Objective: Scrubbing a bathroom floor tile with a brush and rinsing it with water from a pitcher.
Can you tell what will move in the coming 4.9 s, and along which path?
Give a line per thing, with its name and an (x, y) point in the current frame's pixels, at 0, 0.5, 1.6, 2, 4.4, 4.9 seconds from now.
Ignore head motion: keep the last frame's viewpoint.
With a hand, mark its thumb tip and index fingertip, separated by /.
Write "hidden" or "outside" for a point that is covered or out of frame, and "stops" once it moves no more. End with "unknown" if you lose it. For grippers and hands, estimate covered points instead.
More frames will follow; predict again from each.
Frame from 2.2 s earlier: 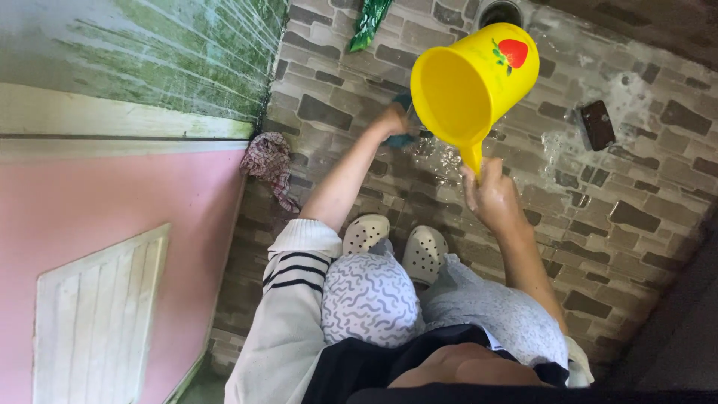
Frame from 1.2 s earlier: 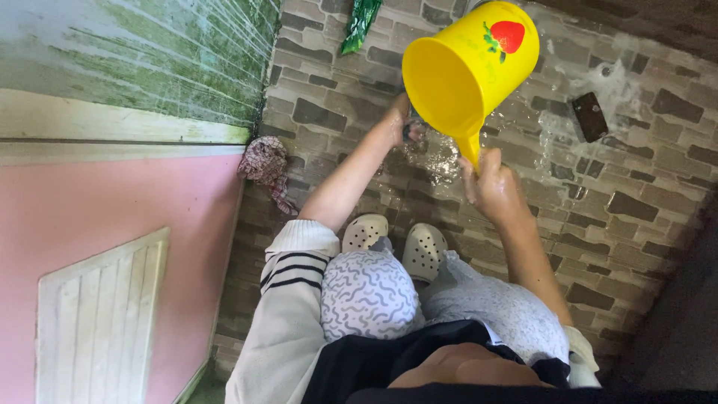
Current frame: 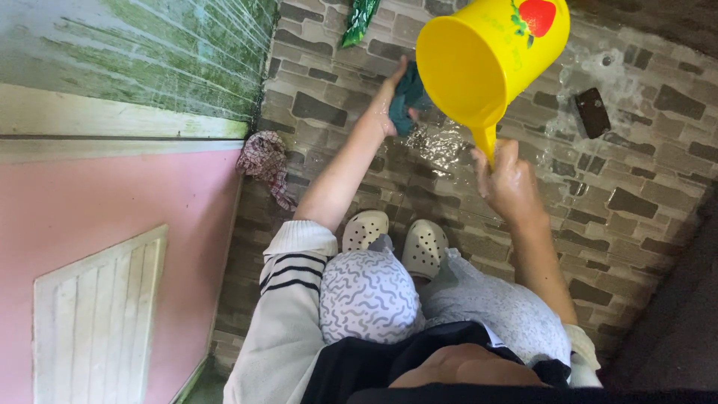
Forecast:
yellow plastic dipper with strawberry print: (491, 56) (490, 55) (479, 56) (476, 53) hidden outside
teal cloth: (406, 99) (414, 107) (424, 114) (424, 106) (387, 100) (381, 88)
left hand: (397, 53)/(422, 76) (422, 78)/(436, 80) (435, 95)/(434, 74) (431, 84)/(432, 71) (416, 120)/(411, 80) (450, 107)/(449, 88)

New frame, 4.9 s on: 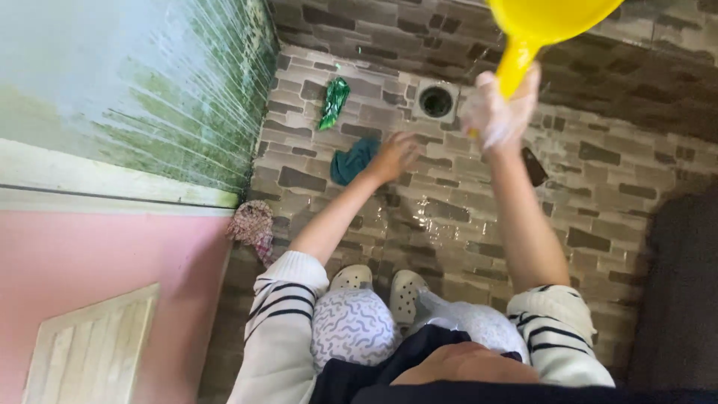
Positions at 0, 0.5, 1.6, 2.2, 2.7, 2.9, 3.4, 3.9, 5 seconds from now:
yellow plastic dipper with strawberry print: (550, 13) (457, 65) (415, 81) (419, 85) (424, 87) (424, 87) (429, 86) (436, 86) (395, 86)
left hand: (416, 159)/(413, 145) (426, 104)/(457, 108) (410, 108)/(413, 105) (411, 113)/(414, 110) (413, 113)/(415, 110) (414, 112)/(416, 108) (417, 111)/(418, 107) (422, 110)/(423, 110) (353, 104)/(374, 98)
right hand: (486, 73)/(515, 55) (419, 135)/(434, 125) (403, 141)/(401, 137) (402, 142)/(401, 142) (404, 135)/(401, 137) (408, 127)/(403, 123) (405, 135)/(399, 133) (406, 130)/(402, 130) (402, 142)/(416, 134)

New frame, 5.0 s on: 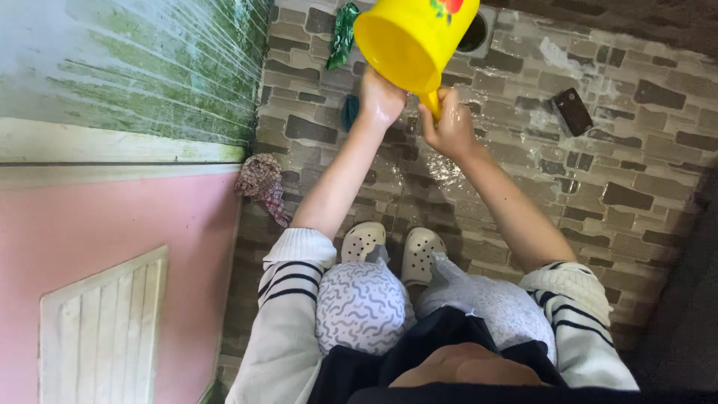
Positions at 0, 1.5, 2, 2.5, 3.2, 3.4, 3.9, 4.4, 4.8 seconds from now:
yellow plastic dipper with strawberry print: (415, 36) hidden hidden hidden (449, 118) (433, 118) (427, 110) (429, 106) (436, 98)
teal cloth: (351, 111) (360, 131) (354, 134) (356, 137) stops
left hand: (366, 57)/(390, 49) (401, 149)/(401, 121) (399, 153)/(399, 122) (402, 160)/(399, 123) (413, 133)/(406, 99) (429, 137)/(429, 114) (399, 110)/(411, 87) (399, 115)/(430, 75) (403, 110)/(432, 68)

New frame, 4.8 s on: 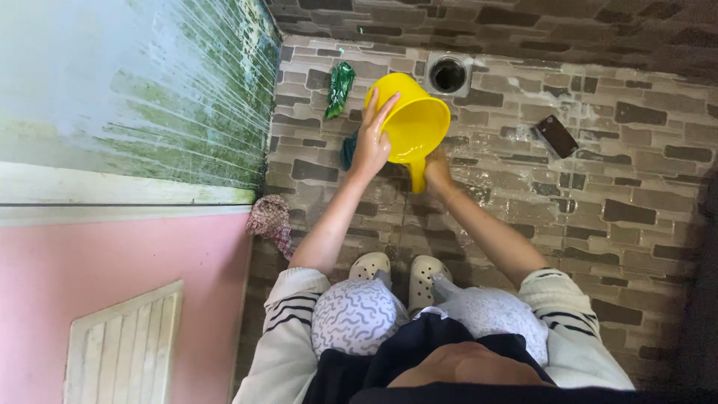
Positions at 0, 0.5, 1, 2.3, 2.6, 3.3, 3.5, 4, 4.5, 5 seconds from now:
yellow plastic dipper with strawberry print: (406, 119) (422, 127) (430, 138) (421, 122) (424, 119) (424, 118) (424, 116) (424, 115) (419, 115) (416, 112)
teal cloth: (350, 151) (350, 151) (363, 161) (379, 177) (386, 172) (390, 180) (385, 172) (383, 176) (386, 177) (385, 185)
left hand: (380, 132)/(397, 94) (390, 114)/(397, 91) (384, 163)/(382, 139) (395, 152)/(397, 144) (392, 136)/(403, 140) (407, 154)/(407, 141) (407, 155)/(407, 142) (393, 145)/(393, 137) (407, 154)/(404, 141) (402, 152)/(404, 145)
right hand: (421, 149)/(418, 138) (426, 178)/(446, 146) (432, 192)/(460, 151) (427, 188)/(450, 146) (431, 186)/(453, 144) (430, 187)/(453, 146) (431, 187)/(454, 146) (430, 186)/(453, 145) (427, 188)/(445, 147) (426, 186)/(440, 147)

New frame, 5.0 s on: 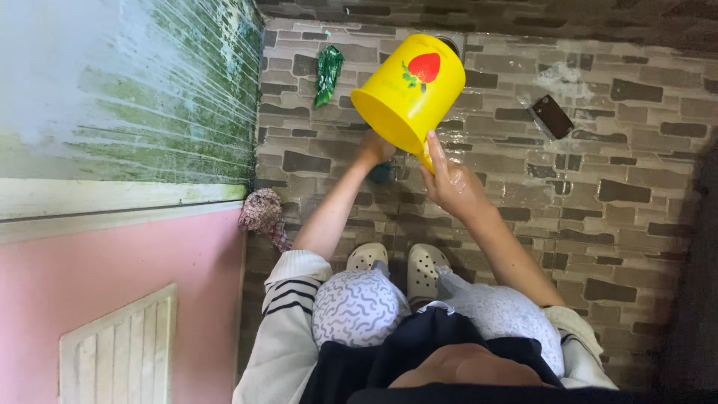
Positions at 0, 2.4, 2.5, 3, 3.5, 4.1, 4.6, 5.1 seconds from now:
teal cloth: (380, 169) (363, 127) (359, 131) (376, 134) (381, 131) (380, 119) (366, 124) (345, 146)
left hand: (396, 135)/(398, 128) (372, 119)/(363, 108) (375, 126)/(370, 108) (392, 99)/(389, 121) (388, 129)/(387, 123) (374, 85)/(373, 81) (387, 120)/(382, 100) (400, 129)/(405, 113)

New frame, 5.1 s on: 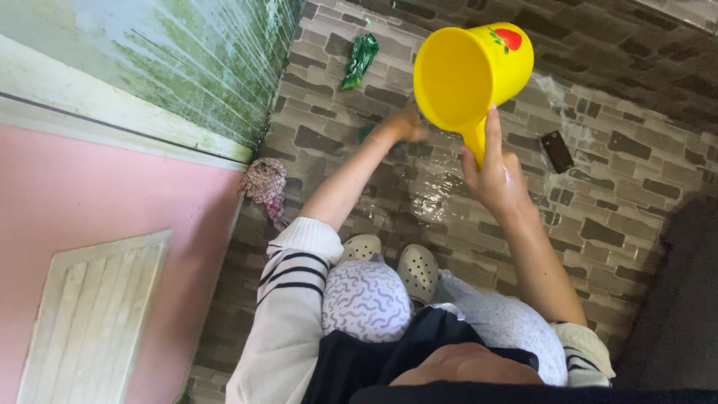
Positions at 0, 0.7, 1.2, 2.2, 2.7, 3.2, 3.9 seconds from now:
yellow plastic dipper with strawberry print: (472, 76) (471, 74) (468, 73) (464, 72) (462, 73) (465, 66) (462, 62)
teal cloth: (371, 132) (410, 133) (415, 132) (409, 134) (405, 144) (421, 139) (418, 139)
left hand: (431, 128)/(438, 114) (427, 111)/(409, 85) (415, 107)/(409, 79) (413, 96)/(428, 100) (425, 106)/(427, 107) (418, 95)/(427, 93) (428, 107)/(434, 97)
right hand: (467, 154)/(500, 104) (466, 152)/(497, 104) (464, 152)/(497, 103) (463, 155)/(492, 107) (463, 154)/(489, 106) (462, 154)/(476, 108) (466, 150)/(459, 116)

